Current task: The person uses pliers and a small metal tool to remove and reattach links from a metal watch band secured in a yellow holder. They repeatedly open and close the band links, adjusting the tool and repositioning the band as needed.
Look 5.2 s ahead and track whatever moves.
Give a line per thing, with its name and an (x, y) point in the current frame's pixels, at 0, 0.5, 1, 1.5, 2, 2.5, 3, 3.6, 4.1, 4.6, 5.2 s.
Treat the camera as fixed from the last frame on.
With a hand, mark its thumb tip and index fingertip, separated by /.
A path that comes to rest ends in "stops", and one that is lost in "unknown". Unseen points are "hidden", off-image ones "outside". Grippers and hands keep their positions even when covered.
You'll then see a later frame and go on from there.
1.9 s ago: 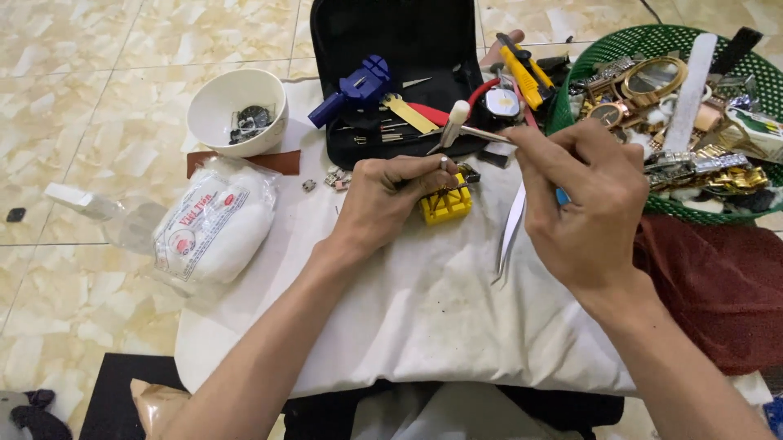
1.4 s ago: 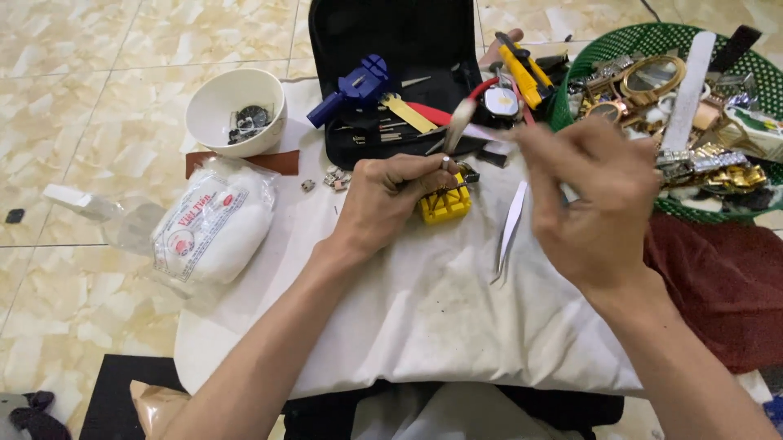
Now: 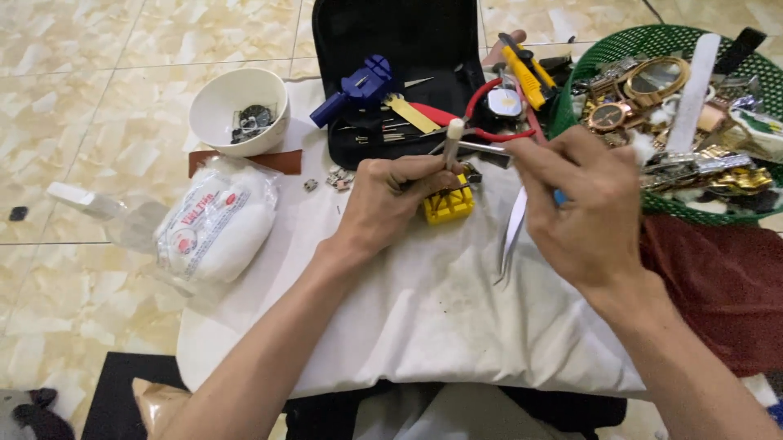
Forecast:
small white-headed hammer: (485, 148) (497, 128) (505, 124) (478, 152) (489, 132) (498, 130) (484, 137) (491, 145) (478, 164) (452, 158) (452, 158)
dark metal watch band: (465, 178) (465, 179) (465, 180) (464, 179) (466, 178) (463, 178) (464, 179) (465, 179) (456, 187) (441, 192) (438, 186)
left hand: (453, 181)/(460, 160) (450, 180)/(457, 161) (449, 183)/(456, 161) (447, 182)/(456, 167) (449, 180)/(457, 163) (443, 178)/(453, 164) (446, 183)/(455, 169) (451, 188)/(450, 178) (451, 173)/(448, 158) (400, 164)/(406, 163) (410, 205)/(410, 196)
right hand: (519, 153)/(506, 148) (530, 137)/(520, 134) (542, 133)/(532, 122) (517, 162)/(496, 148) (526, 134)/(515, 137) (531, 138)/(521, 124) (519, 144)/(506, 134) (532, 180)/(509, 142) (480, 183)/(467, 158) (473, 179)/(454, 173) (474, 215)/(447, 174)

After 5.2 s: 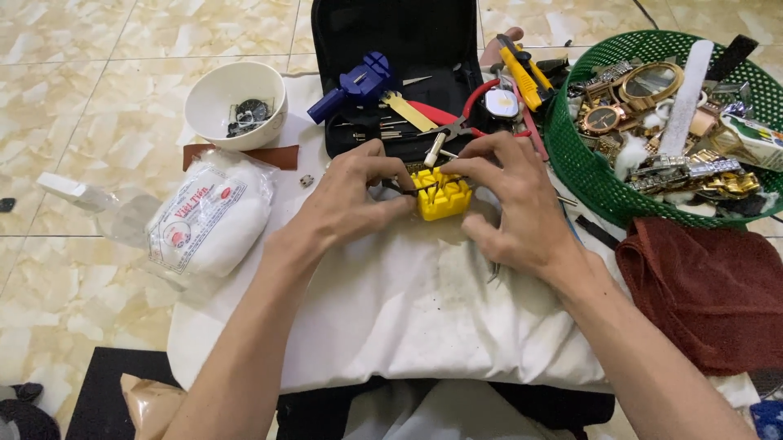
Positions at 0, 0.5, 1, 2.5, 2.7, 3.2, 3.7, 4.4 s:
left hand: (408, 204)/(408, 195) (405, 186)/(412, 182) (405, 179)/(412, 182) (407, 197)/(414, 189) (417, 202)/(418, 195) (420, 199)/(419, 192) (417, 203)/(418, 196) (412, 199)/(417, 192)
right hand: (472, 215)/(445, 174) (438, 224)/(438, 175) (446, 190)/(444, 175) (485, 204)/(455, 183) (447, 196)/(450, 186) (451, 185)/(445, 182) (492, 175)/(477, 178) (485, 187)/(472, 183)

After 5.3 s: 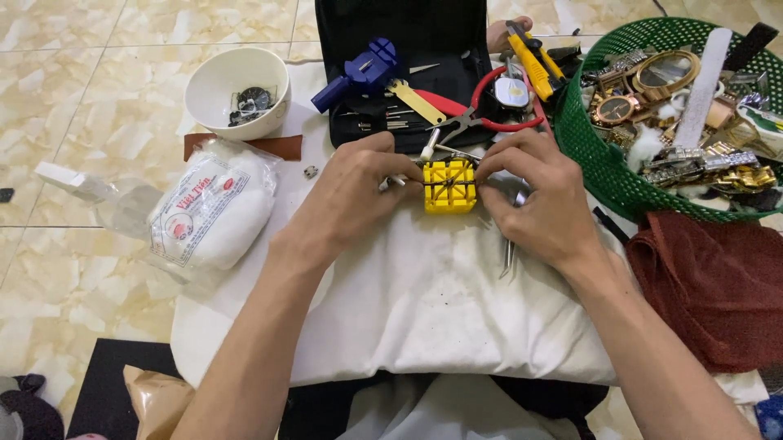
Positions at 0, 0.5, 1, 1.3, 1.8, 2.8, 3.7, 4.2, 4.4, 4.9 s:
dark metal watch band: (448, 183) (429, 181) (429, 181) (429, 181) (429, 181) (452, 164) (449, 173) stops
thin metal pin punch: (395, 180) (332, 116) (314, 127) (316, 131) (341, 143) (390, 167) (396, 171) hidden hidden hidden
left hand: (412, 184)/(420, 183) (339, 121)/(368, 126) (315, 135)/(337, 127) (315, 138)/(339, 126) (376, 166)/(373, 153) (420, 168)/(421, 167) (426, 169)/(432, 163) (427, 167)/(435, 164) (430, 171)/(438, 166) (434, 176)/(436, 172)
right hand: (485, 186)/(476, 179) (455, 180)/(452, 171) (354, 186)/(350, 194) (349, 183)/(338, 191) (425, 156)/(415, 148) (481, 167)/(478, 164) (461, 171)/(461, 166) stops

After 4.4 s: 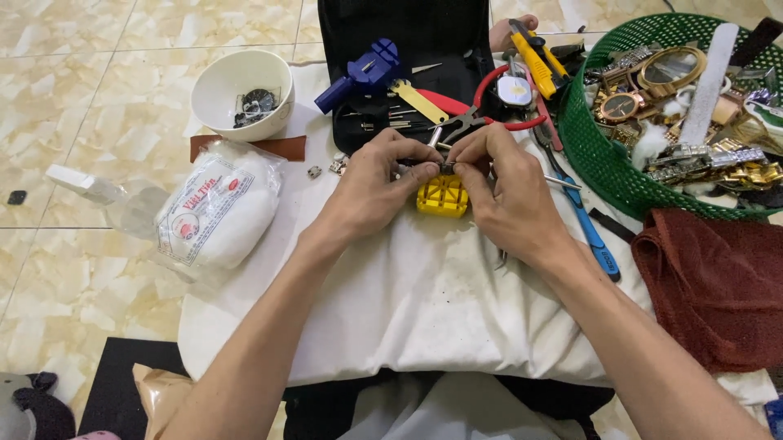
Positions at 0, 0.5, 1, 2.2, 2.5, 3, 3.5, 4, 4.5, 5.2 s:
left hand: (432, 169)/(440, 164) (437, 174)/(438, 170) (440, 172)/(440, 168) (445, 179)/(443, 170) (441, 181)/(440, 167) (433, 177)/(440, 168) (437, 178)/(440, 168) (441, 181)/(442, 172) stops

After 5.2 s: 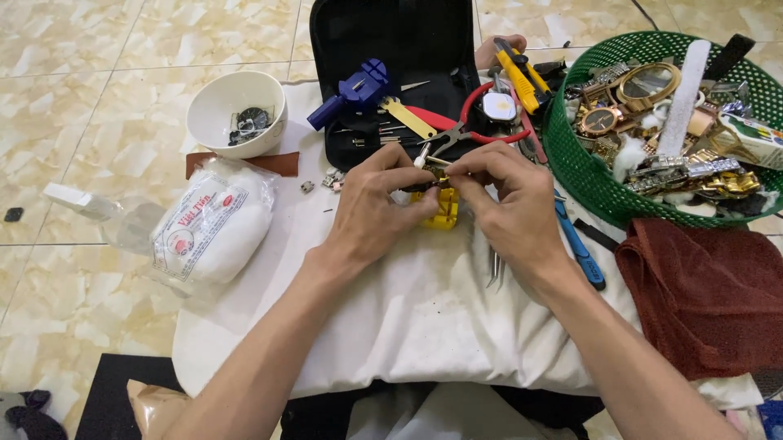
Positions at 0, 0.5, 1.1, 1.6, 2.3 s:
right hand: (452, 177)/(446, 173) (452, 176)/(438, 161) (452, 172)/(435, 169) (462, 164)/(444, 158) (444, 172)/(462, 139)

